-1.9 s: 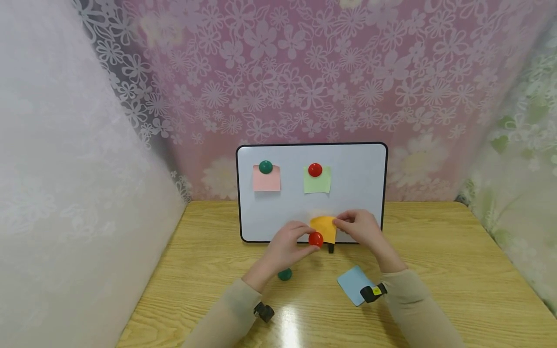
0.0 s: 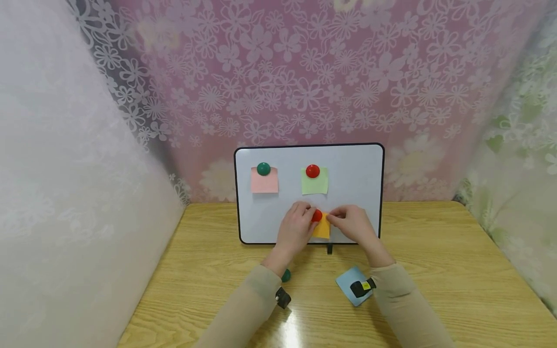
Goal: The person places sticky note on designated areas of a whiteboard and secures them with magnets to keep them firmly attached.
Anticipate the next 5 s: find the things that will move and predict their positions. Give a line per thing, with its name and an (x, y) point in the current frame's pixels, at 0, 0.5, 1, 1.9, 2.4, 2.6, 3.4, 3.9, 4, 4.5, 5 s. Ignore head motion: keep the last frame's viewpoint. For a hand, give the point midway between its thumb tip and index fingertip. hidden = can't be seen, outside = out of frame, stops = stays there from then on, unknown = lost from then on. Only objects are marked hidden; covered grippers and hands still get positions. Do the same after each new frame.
left hand: (323, 215) (323, 214) (323, 214) (322, 211) (322, 216) (321, 218) (322, 243) (307, 253) (305, 255) (299, 260) (295, 269)
right hand: (333, 217) (333, 217) (333, 215) (333, 214) (338, 219) (338, 221) (338, 247) (345, 254) (347, 254) (355, 261) (362, 267)

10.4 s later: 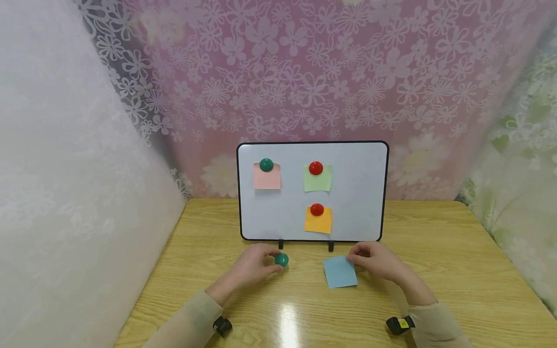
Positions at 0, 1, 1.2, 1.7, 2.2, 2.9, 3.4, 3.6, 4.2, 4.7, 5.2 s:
blue sticky note: (340, 272) (331, 267) (329, 266) (322, 263) (317, 262) (309, 260) (300, 258) (298, 255) (292, 246) (288, 242) (285, 239)
green round magnet: (281, 260) (277, 256) (276, 256) (274, 254) (272, 252) (271, 251) (265, 249) (264, 249) (261, 242) (259, 236) (255, 233)
left hand: (289, 261) (285, 257) (284, 257) (281, 255) (281, 254) (278, 254) (272, 251) (271, 251) (269, 244) (265, 239) (263, 236)
right hand: (352, 257) (345, 253) (343, 253) (337, 250) (333, 250) (327, 249) (317, 246) (315, 244) (310, 236) (306, 231) (303, 230)

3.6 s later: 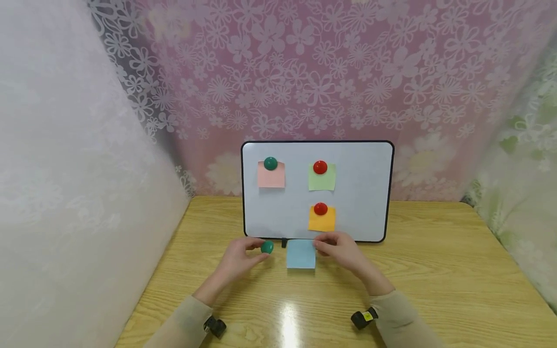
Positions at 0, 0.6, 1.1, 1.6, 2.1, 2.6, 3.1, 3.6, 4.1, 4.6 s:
blue sticky note: (301, 254) (296, 245) (292, 241) (289, 237) (286, 236) (283, 233) (279, 228) (277, 225) stops
green round magnet: (267, 247) (264, 240) (262, 235) (259, 232) (257, 230) (260, 230) (264, 226) (266, 222) (268, 217) (268, 215)
left hand: (274, 250) (272, 243) (269, 237) (267, 234) (265, 233) (268, 232) (272, 228) (272, 224) (274, 218) (274, 215)
right hand: (319, 243) (314, 235) (310, 231) (307, 229) (304, 227) (300, 225) (294, 219) (291, 216) stops

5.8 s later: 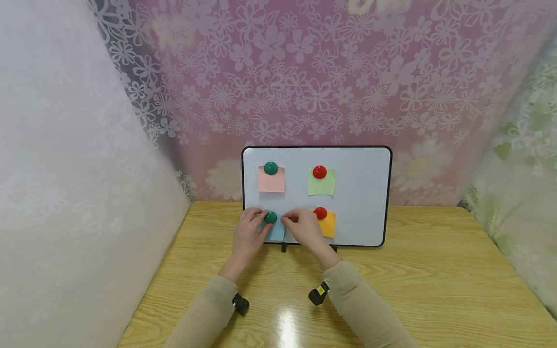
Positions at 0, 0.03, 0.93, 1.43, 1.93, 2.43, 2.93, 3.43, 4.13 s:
blue sticky note: (275, 229) (275, 229) (276, 229) (276, 247) (276, 247) (275, 247) (274, 245) (277, 230) (279, 222)
right hand: (287, 219) (287, 219) (287, 217) (287, 220) (292, 234) (294, 249) (293, 247) (294, 234) (293, 229)

